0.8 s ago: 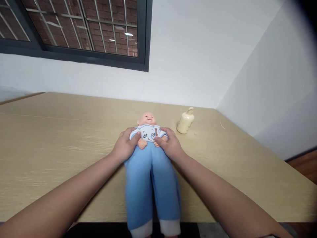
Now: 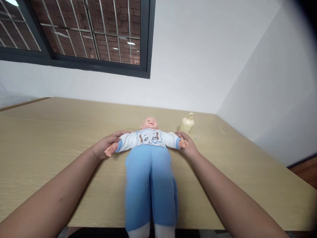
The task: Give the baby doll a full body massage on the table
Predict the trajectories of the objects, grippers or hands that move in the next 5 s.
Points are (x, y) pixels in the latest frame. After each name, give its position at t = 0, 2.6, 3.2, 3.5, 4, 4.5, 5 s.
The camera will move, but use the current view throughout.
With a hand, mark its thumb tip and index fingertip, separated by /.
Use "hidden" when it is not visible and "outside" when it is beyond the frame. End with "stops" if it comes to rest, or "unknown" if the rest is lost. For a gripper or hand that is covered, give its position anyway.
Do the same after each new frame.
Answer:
baby doll in blue and white outfit: (150, 153) (157, 148) (157, 148) (158, 146) (152, 146) stops
left hand: (123, 139)/(131, 134) (143, 187)/(166, 175) (141, 183)/(164, 175) (145, 166)/(158, 153) (147, 149)/(146, 144) (144, 157)/(147, 148) (140, 175)/(156, 159)
right hand: (176, 137)/(174, 134) (184, 131)/(183, 128) (185, 130)/(184, 129) (173, 138)/(176, 128) (163, 148)/(162, 134) (170, 138)/(178, 125) (171, 145)/(176, 148)

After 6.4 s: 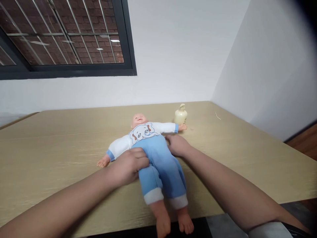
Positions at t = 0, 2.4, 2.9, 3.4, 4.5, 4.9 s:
baby doll in blue and white outfit: (150, 144) (143, 148) stops
left hand: (147, 166)/(148, 172) (142, 155)/(140, 156) (147, 160)/(152, 154) (146, 156)/(144, 154) (142, 151)/(144, 152) (144, 154)/(143, 151)
right hand: (162, 143)/(165, 143) (143, 153)/(143, 137) (142, 155)/(143, 145) (144, 155)/(143, 141) (144, 155)/(144, 145) (146, 154)/(145, 146)

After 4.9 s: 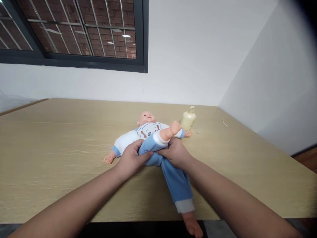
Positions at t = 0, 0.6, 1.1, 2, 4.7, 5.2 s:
left hand: (153, 151)/(152, 148) (153, 154)/(147, 154) (154, 153)/(148, 150) (150, 155)/(148, 153) (151, 153)/(146, 151) (149, 153)/(147, 149)

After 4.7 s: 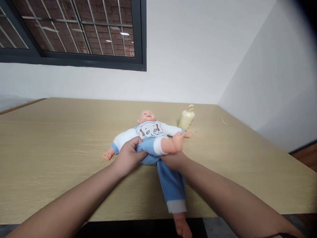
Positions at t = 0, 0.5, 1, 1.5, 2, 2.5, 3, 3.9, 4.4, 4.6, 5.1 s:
baby doll in blue and white outfit: (152, 143) (151, 143) (151, 143) (151, 144) (151, 143) (150, 143) (151, 141) (151, 142) (151, 141) (151, 140) (148, 137)
left hand: (149, 151)/(144, 150) (147, 151)/(145, 148) (144, 153)/(148, 151) (146, 153)/(140, 152) (149, 151)/(148, 148) (149, 146)/(149, 140) (143, 147)/(144, 140) (144, 151)/(149, 144) (147, 163)/(150, 140) (148, 162)/(149, 141) (136, 152)/(138, 137)

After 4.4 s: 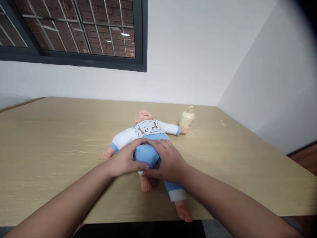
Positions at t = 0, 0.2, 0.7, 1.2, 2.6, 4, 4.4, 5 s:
baby doll in blue and white outfit: (152, 141) (151, 141) (148, 138) (148, 137) (146, 134) (144, 139) (145, 138) (147, 140)
left hand: (147, 164)/(151, 141) (148, 162)/(150, 142) (136, 152)/(139, 138) (137, 151)/(138, 138) (138, 152)/(143, 141) (150, 149)/(153, 152) (152, 149)/(153, 150) (150, 149)/(146, 150)
right hand: (143, 177)/(146, 141) (147, 166)/(149, 141) (170, 161)/(163, 134) (153, 161)/(163, 133) (154, 161)/(156, 137) (161, 156)/(155, 146) (160, 147)/(157, 141) (160, 151)/(158, 150)

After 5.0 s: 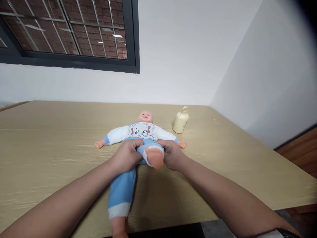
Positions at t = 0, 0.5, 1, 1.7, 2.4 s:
left hand: (145, 154)/(141, 155) (146, 160)/(150, 155) unknown
right hand: (155, 155)/(153, 154) (155, 155)/(158, 154) (158, 157)/(147, 146) (150, 163)/(149, 161) (152, 153)/(154, 153)

